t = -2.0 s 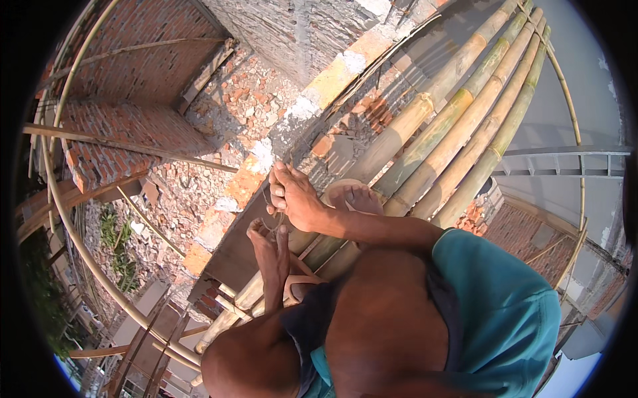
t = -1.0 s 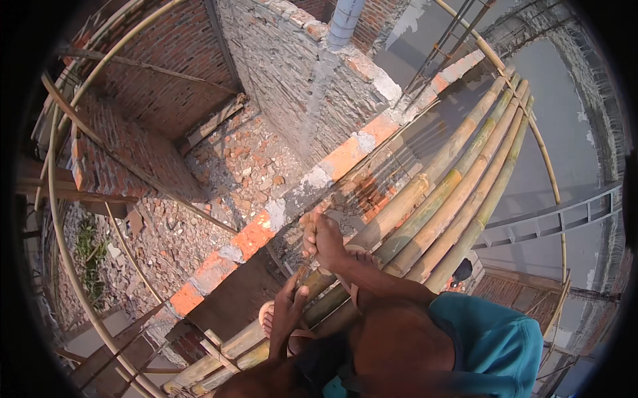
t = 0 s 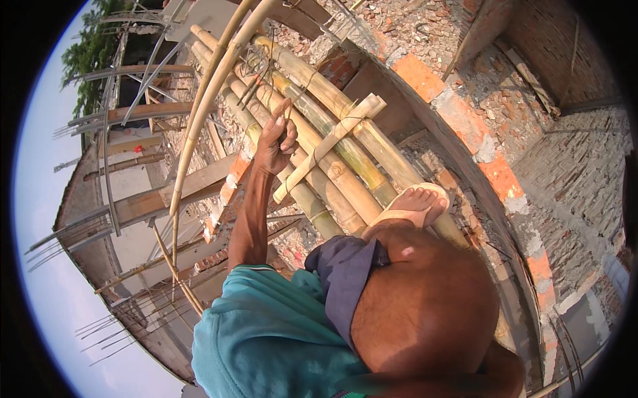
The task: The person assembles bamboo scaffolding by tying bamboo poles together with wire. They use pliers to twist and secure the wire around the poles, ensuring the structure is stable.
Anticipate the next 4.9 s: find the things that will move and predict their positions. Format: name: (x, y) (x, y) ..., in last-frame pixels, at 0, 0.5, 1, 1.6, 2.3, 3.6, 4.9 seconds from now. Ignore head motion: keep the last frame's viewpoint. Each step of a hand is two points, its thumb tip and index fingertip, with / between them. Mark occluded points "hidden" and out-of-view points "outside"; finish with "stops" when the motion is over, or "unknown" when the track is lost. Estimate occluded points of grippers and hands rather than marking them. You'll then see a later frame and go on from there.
metal pliers with orange and grey handles: (253, 87) (253, 87) (253, 87) (253, 87) (252, 70) (547, 246) (562, 240)
bunch of thin tie wire: (289, 105) (308, 117) (294, 141) (308, 129) (308, 136) (324, 118) (524, 162)
left hand: (280, 117)/(291, 102) (287, 128)/(304, 121) (260, 130)/(261, 123) (299, 126)/(294, 118) (257, 83)/(245, 79) (324, 117)/(323, 110) (559, 177)/(557, 169)
right hand: (475, 252)/(479, 244) (475, 253)/(476, 248) (472, 251)/(476, 248) (470, 257)/(474, 255) (469, 266)/(471, 261) (535, 270)/(539, 254) (539, 262)/(542, 247)

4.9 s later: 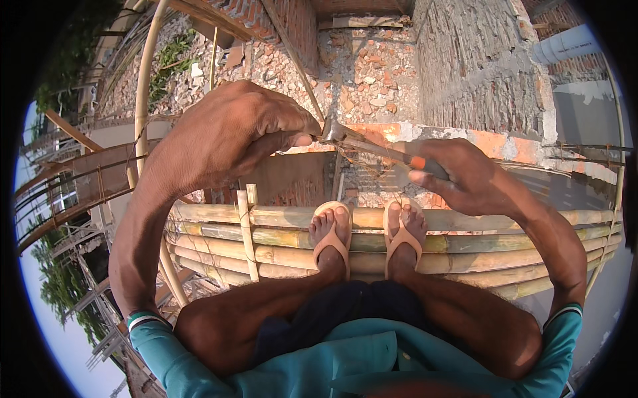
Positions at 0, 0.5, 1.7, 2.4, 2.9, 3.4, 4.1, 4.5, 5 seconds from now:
metal pliers with orange and grey handles: (384, 151) (374, 153) (368, 209) (390, 188) (382, 165) (382, 166) (381, 172) (372, 185) (405, 168)
bunch of thin tie wire: (317, 137) (316, 141) (334, 188) (339, 133) (339, 145) (340, 147) (344, 151) (341, 167) (330, 157)
left hand: (296, 137)/(300, 129) (286, 138)/(295, 131) (313, 184)/(320, 179) (336, 136)/(323, 146) (335, 142)/(335, 148) (337, 146)/(334, 155) (337, 154)/(335, 156) (334, 174)/(330, 167) (319, 158)/(313, 162)
right hand: (414, 179)/(411, 160) (409, 180)/(399, 153) (375, 227)/(390, 216) (398, 208)/(399, 192) (402, 187)/(403, 167) (404, 186)/(409, 167) (400, 194)/(409, 184) (387, 216)/(393, 201) (409, 198)/(406, 183)

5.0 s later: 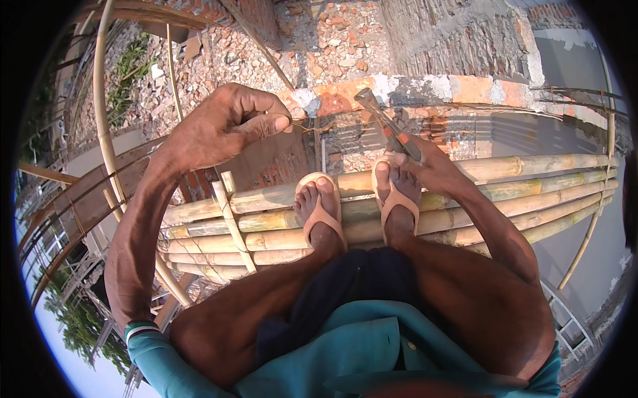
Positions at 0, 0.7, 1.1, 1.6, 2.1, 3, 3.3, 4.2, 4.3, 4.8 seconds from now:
metal pliers with orange and grey handles: (386, 123) (360, 151) (359, 147) (376, 113) (274, 107) (280, 152) (307, 135) (321, 134) (320, 134) (316, 157)
bunch of thin tie wire: (299, 125) (299, 127) (300, 125) (154, 72) (143, 28) (160, 64) (171, 23) (160, 78) (159, 81) (151, 97)
left hand: (282, 128)/(277, 135) (289, 129)/(281, 135) (295, 132)/(285, 137) (101, 34)/(110, 20) unknown
right hand: (397, 155)/(390, 139) (380, 178)/(372, 150) (374, 170)/(378, 159) (375, 142)/(373, 139) (291, 166)/(279, 120) (307, 181)/(301, 150) (321, 170)/(324, 141) (341, 175)/(330, 152) (341, 178)/(329, 156) (344, 197)/(322, 167)

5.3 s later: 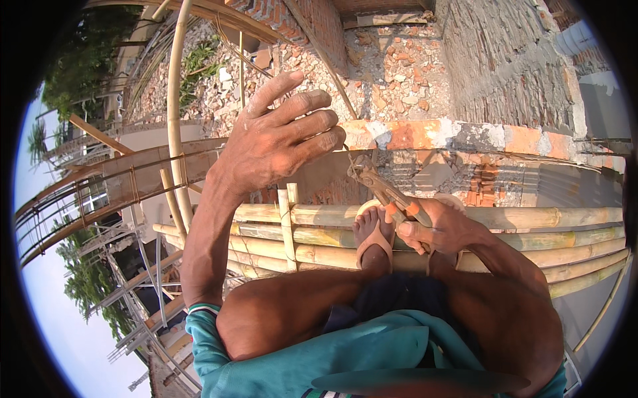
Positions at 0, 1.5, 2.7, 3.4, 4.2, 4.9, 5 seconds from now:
metal pliers with orange and grey handles: (391, 197) (391, 172) (413, 181) (408, 174) (422, 175) (430, 178) (424, 175)
bunch of thin tie wire: (269, 77) (284, 87) (375, 110) (349, 128) (319, 122) (356, 130) (328, 124)
left hand: (318, 143)/(335, 132) (291, 95)/(293, 91) (341, 74)/(353, 71) (327, 100)/(339, 91) (313, 119)/(324, 102) (342, 108)/(356, 94) (346, 119)/(357, 104)
right hand: (400, 229)/(391, 215) (393, 207)/(387, 203) (419, 221)/(410, 217) (407, 201)/(411, 189) (418, 202)/(421, 189) (421, 214)/(420, 210) (419, 212)/(419, 204)

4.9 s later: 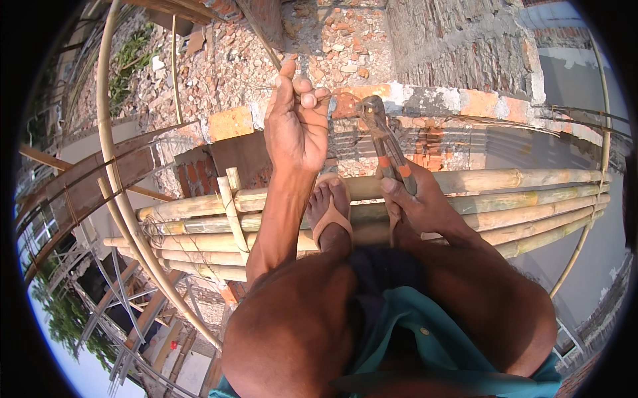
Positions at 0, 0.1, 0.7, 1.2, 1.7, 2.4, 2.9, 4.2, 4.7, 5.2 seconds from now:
metal pliers with orange and grey handles: (387, 145) (378, 143) (370, 159) (388, 136) (367, 158) (360, 155) (360, 152) (367, 154) (381, 140) (402, 90)
bunch of thin tie wire: (299, 99) (266, 94) (288, 68) (278, 73) (289, 60) (283, 59) (283, 55) (335, 100) (296, 89) (288, 111)
left hand: (281, 73)/(298, 57) (288, 84)/(299, 67) (289, 50)/(300, 56) (304, 69)/(313, 63) (287, 61)/(294, 58) (291, 56)/(295, 57) (289, 62)/(292, 62) (328, 72)/(343, 80) (269, 69)/(279, 62) (277, 87)/(285, 84)
right hand: (381, 186)/(378, 181) (377, 184)/(375, 174) (378, 187)/(374, 167) (388, 167)/(385, 153) (377, 190)/(374, 170) (375, 190)/(366, 157) (369, 182)/(372, 166) (372, 178)/(383, 173) (382, 160)/(386, 150) (413, 110)/(423, 92)

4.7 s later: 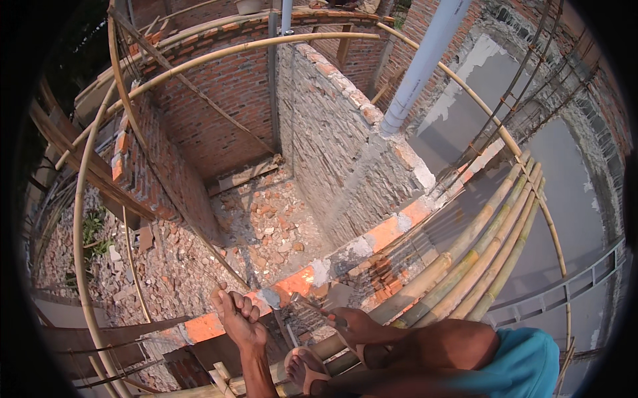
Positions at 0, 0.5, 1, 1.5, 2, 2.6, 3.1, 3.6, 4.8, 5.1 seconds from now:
metal pliers with orange and grey handles: (321, 311) (322, 265) (332, 264) stops
bunch of thin tie wire: (244, 301) (245, 317) (261, 310) (260, 310) (273, 312) (280, 309) (278, 309) (265, 305) (304, 271) (296, 275)
left hand: (222, 291)/(226, 284) (231, 302)/(236, 298) (247, 302)/(251, 298) (249, 303)/(252, 298) (256, 301)/(258, 299) (262, 299)/(271, 303) (265, 303)/(272, 306) (257, 297)/(252, 295) (299, 267)/(295, 265) (293, 269)/(289, 269)
right hand: (328, 325)/(329, 317) (337, 275)/(338, 257) (340, 271)/(330, 255) (331, 274)/(324, 255) (299, 324)/(297, 336) (303, 320)/(294, 320) (297, 317)/(290, 321) (284, 315)/(272, 318) (324, 264)/(312, 271) (318, 263)/(306, 269)

